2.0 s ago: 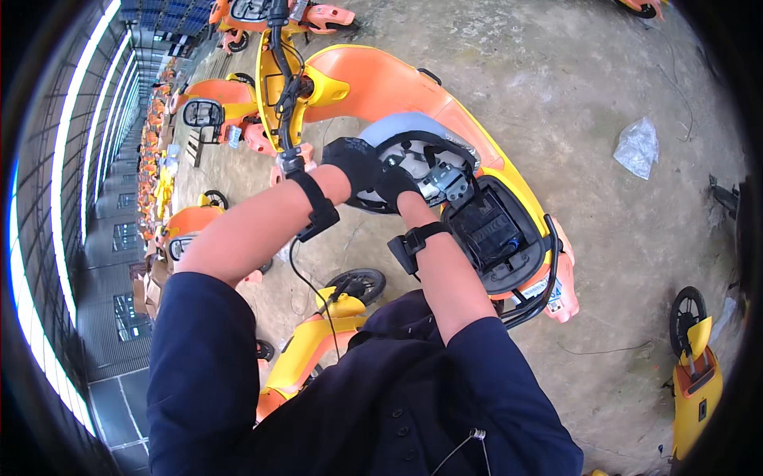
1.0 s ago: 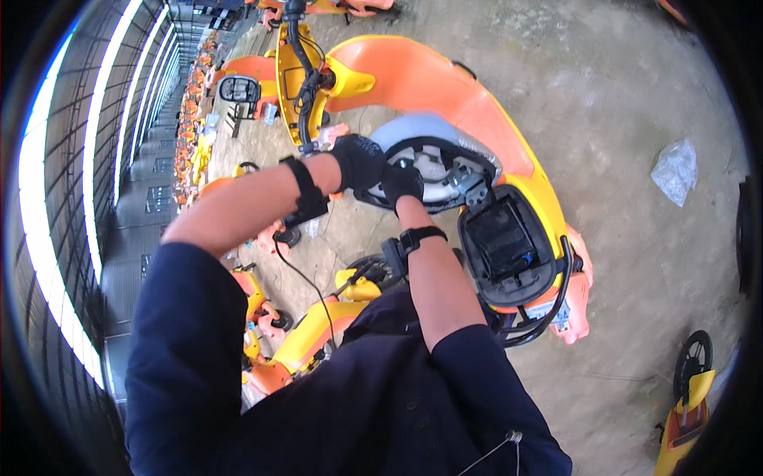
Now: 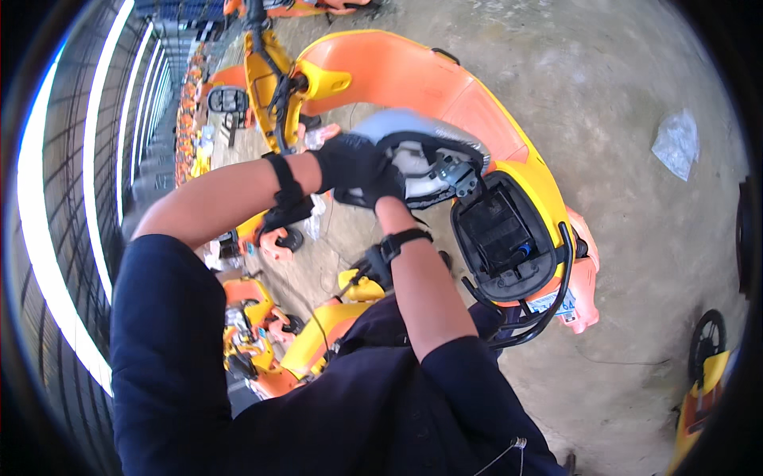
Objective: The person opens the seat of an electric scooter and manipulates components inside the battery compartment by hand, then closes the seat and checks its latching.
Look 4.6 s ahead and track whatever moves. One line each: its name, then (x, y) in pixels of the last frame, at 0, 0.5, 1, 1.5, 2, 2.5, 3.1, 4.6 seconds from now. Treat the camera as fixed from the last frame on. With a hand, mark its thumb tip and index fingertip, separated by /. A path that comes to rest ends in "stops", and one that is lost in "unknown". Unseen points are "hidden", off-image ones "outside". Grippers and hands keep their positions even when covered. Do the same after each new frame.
scooter seat with gray cover and black ties: (415, 155) (410, 157) (416, 150) (427, 148) (413, 158) (413, 163) (437, 155) (428, 149)
left hand: (392, 170)/(369, 172) (375, 192)/(367, 205) (388, 196)/(394, 206) (414, 203)/(423, 219) (406, 218)/(419, 228) (372, 213)/(341, 190) (398, 177)/(371, 160) (373, 199)/(374, 191)
right hand: (366, 167)/(381, 160) (388, 177)/(386, 171) (413, 168)/(402, 158) (417, 177)/(401, 161) (426, 203)/(423, 191) (393, 226)/(396, 222) (418, 214)/(416, 206) (403, 211)/(410, 211)

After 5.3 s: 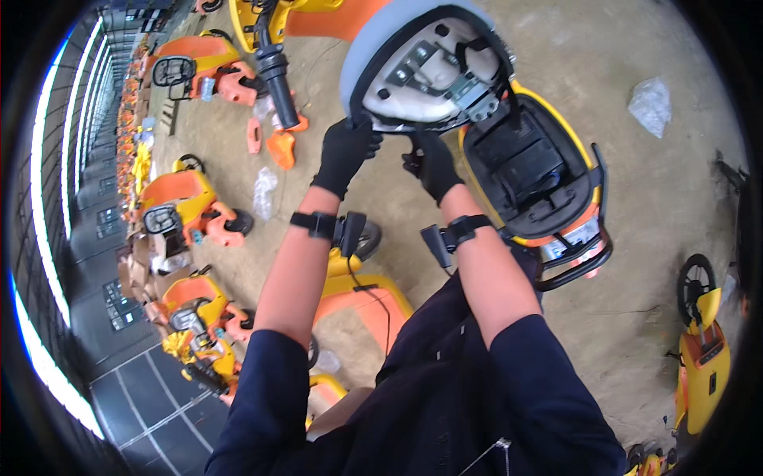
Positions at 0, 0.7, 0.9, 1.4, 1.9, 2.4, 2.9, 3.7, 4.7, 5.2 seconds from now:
scooter seat with gray cover and black ties: (426, 65) (431, 58) (426, 67) (438, 45) (462, 51) (428, 66) (428, 68) (427, 63) (422, 72) (420, 73)
left hand: (369, 119)/(372, 131) (428, 143)/(441, 142) (457, 148)/(447, 139) (459, 116)/(462, 121) (478, 89)/(477, 91) (473, 85)/(479, 86) (461, 86)/(470, 86) (443, 101)/(454, 98) (431, 136)/(428, 128) (456, 111)/(465, 113)
right hand: (414, 132)/(412, 139) (507, 84)/(501, 89) (485, 82)/(477, 67) (491, 80)/(474, 53) (493, 109)/(488, 81) (475, 122)/(472, 100) (482, 112)/(486, 108) (474, 104)/(471, 93) (520, 39)/(513, 56) (478, 123)/(460, 130)

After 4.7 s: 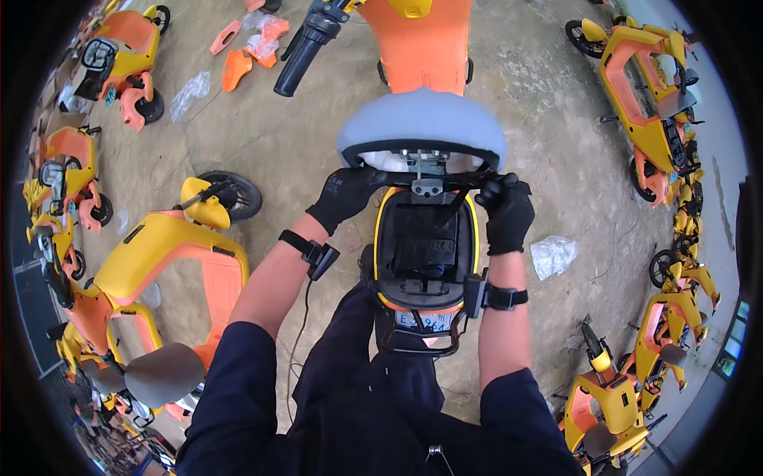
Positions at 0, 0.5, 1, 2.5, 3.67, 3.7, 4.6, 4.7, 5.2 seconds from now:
scooter seat with gray cover and black ties: (422, 133) (424, 138) (424, 145) (396, 139) (418, 127) stops
left hand: (383, 182)/(385, 173) (420, 186)/(424, 189) (413, 190)/(424, 192) (375, 171)/(384, 182) (390, 164)/(396, 186) (392, 164)/(397, 187) (384, 178)/(392, 182) (376, 181)/(383, 179) (366, 194)/(376, 186)
right hand: (511, 178)/(494, 181) (431, 211)/(414, 205) (427, 189)/(424, 196) (395, 187)/(389, 188) (408, 185)/(401, 175) (410, 185)/(404, 175) (414, 194)/(411, 185) (439, 192)/(431, 187) (515, 178)/(510, 174)

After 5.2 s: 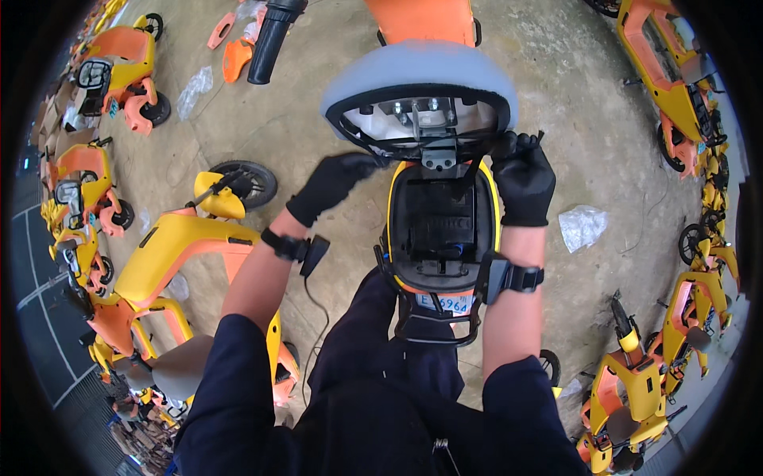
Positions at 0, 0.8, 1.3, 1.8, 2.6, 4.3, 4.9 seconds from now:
left hand: (370, 173)/(381, 164) (415, 155)/(417, 166) (412, 156)/(419, 174) (407, 155)/(417, 158) (343, 161)/(352, 163) (359, 172)/(356, 158) (356, 132)/(350, 120)
right hand: (535, 146)/(529, 142) (456, 175)/(448, 169) (423, 176)/(419, 167) (430, 170)/(423, 162) (495, 159)/(491, 145) (373, 170)/(385, 145) (380, 162)/(393, 140)

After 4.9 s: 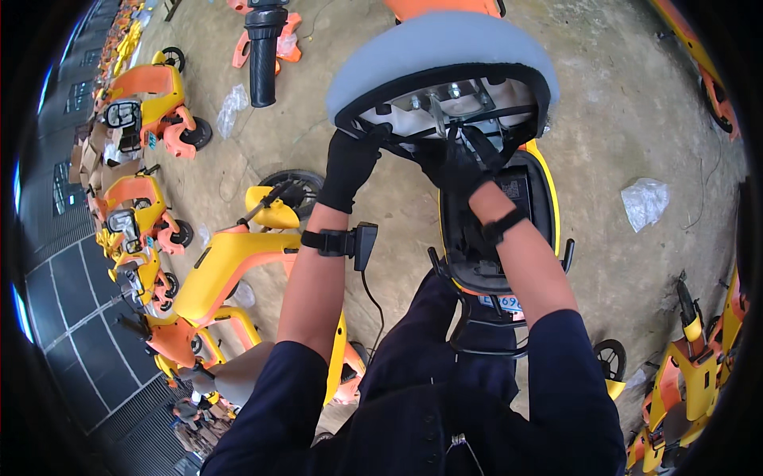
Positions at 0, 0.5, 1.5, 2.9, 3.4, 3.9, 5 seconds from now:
left hand: (384, 133)/(375, 121) (385, 135)/(376, 123) (397, 133)/(391, 136) (410, 156)/(413, 171) (424, 190)/(424, 190) (435, 201)/(445, 188) (493, 187)/(500, 178)
right hand: (419, 158)/(429, 132) (429, 171)/(438, 140) (419, 170)/(423, 136) (430, 194)/(425, 182) (449, 196)/(450, 177) (492, 177)/(491, 176) (458, 217)/(458, 197)

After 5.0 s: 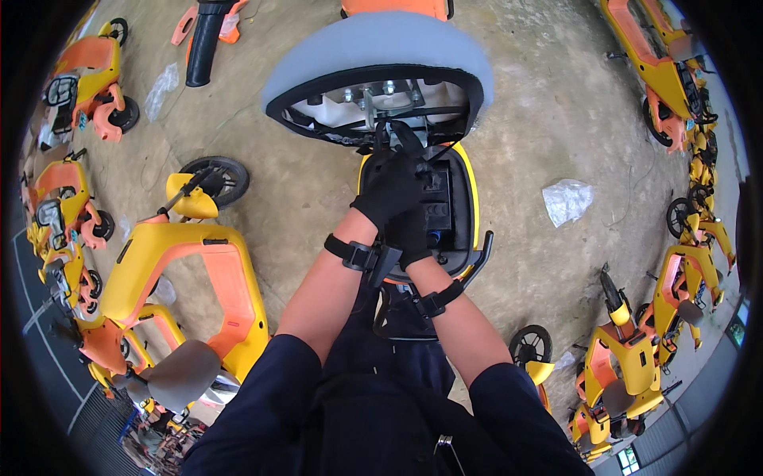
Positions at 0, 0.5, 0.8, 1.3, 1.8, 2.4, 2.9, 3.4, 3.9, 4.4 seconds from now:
left hand: (412, 179)/(419, 171) (429, 183)/(429, 161) (413, 179)/(416, 158) (401, 146)/(409, 153) (391, 153)/(404, 151) (399, 162)/(405, 153) (387, 159)/(383, 144) (368, 152)/(368, 145) (389, 164)/(401, 156) (380, 158)/(386, 163)
right hand: (375, 207)/(376, 188) (401, 162)/(403, 129) (382, 152)/(387, 138) (434, 163)/(429, 150) (413, 173)/(415, 156) (435, 138)/(430, 133) (493, 164)/(483, 158) (482, 148)/(479, 136) (407, 192)/(403, 190) (390, 170)/(377, 173)

